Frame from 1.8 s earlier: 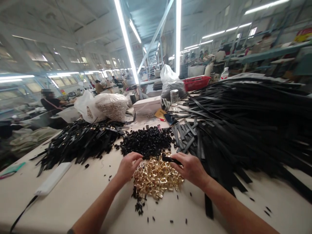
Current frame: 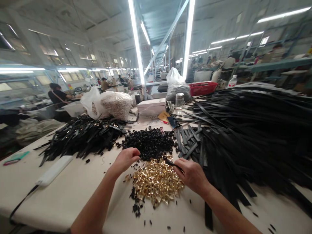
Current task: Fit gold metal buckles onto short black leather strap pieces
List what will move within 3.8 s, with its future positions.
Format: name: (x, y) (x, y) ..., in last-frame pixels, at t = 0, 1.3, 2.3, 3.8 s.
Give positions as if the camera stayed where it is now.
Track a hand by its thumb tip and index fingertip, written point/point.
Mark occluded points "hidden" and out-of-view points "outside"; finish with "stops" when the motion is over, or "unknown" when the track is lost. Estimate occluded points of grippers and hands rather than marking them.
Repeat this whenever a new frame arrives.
left hand: (138, 158)/(140, 158) (109, 88)/(108, 79) (149, 143)/(149, 141) (144, 161)/(143, 161)

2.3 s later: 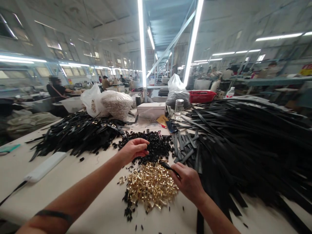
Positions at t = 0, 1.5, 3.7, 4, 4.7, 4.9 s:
short black leather strap: (170, 169) (169, 170) hidden hidden (165, 172) (165, 174)
left hand: (147, 145)/(146, 143) (139, 162)/(138, 163) unknown

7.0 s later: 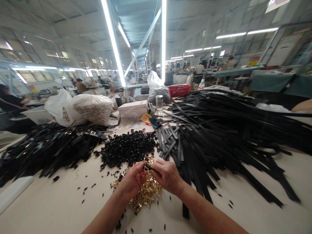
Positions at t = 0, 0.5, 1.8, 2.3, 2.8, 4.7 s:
short black leather strap: (151, 168) (152, 170) (153, 175) (155, 171) (150, 175) (146, 172)
right hand: (151, 170)/(154, 173) (151, 170)/(152, 173) (150, 183)/(147, 177) (150, 176)/(145, 169) (151, 173)/(153, 177) (148, 176)/(152, 181)

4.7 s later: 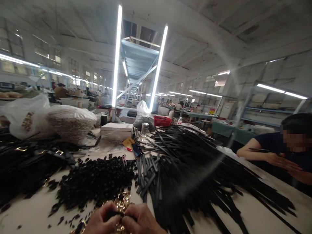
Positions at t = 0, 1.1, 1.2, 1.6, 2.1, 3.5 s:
short black leather strap: (120, 214) (118, 216) (119, 214) (119, 215) (121, 211) (127, 197)
gold metal buckle: hidden (124, 217) (123, 218) (123, 220) (124, 212) (124, 204)
left hand: (123, 214)/(117, 216) (124, 218)/(118, 219) (123, 217)/(119, 217) (121, 218)/(118, 216) (124, 216)/(120, 214) (124, 210)/(123, 211)
right hand: (122, 219)/(125, 228) (126, 221)/(130, 231) (127, 220)/(129, 230) (125, 224)/(128, 233) (126, 214)/(128, 224) (122, 213)/(122, 212)

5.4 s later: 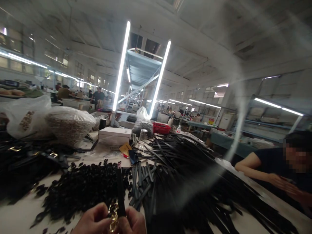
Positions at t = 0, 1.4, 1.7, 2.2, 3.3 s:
short black leather strap: (120, 194) (112, 215) (113, 203) (115, 202) (116, 194)
gold metal buckle: hidden outside (114, 224) (116, 221) hidden
left hand: (114, 217)/(102, 221) outside (112, 225)/(107, 222) (113, 227)/(113, 219) (111, 228)/(119, 220)

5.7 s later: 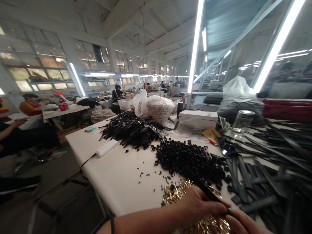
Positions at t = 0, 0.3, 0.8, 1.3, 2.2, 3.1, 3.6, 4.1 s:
short black leather strap: (207, 192) (206, 188) (167, 144) (146, 119) stops
short black leather strap: hidden hidden (263, 209) (246, 204) (224, 200) (227, 216) (227, 218) (231, 211)
left hand: (227, 211)/(229, 206) (221, 194)/(217, 193) (157, 132)/(157, 131) (207, 189)/(206, 186) (194, 173)/(193, 174) (213, 200)/(210, 189) (223, 215)/(225, 217) (213, 198)/(212, 215)

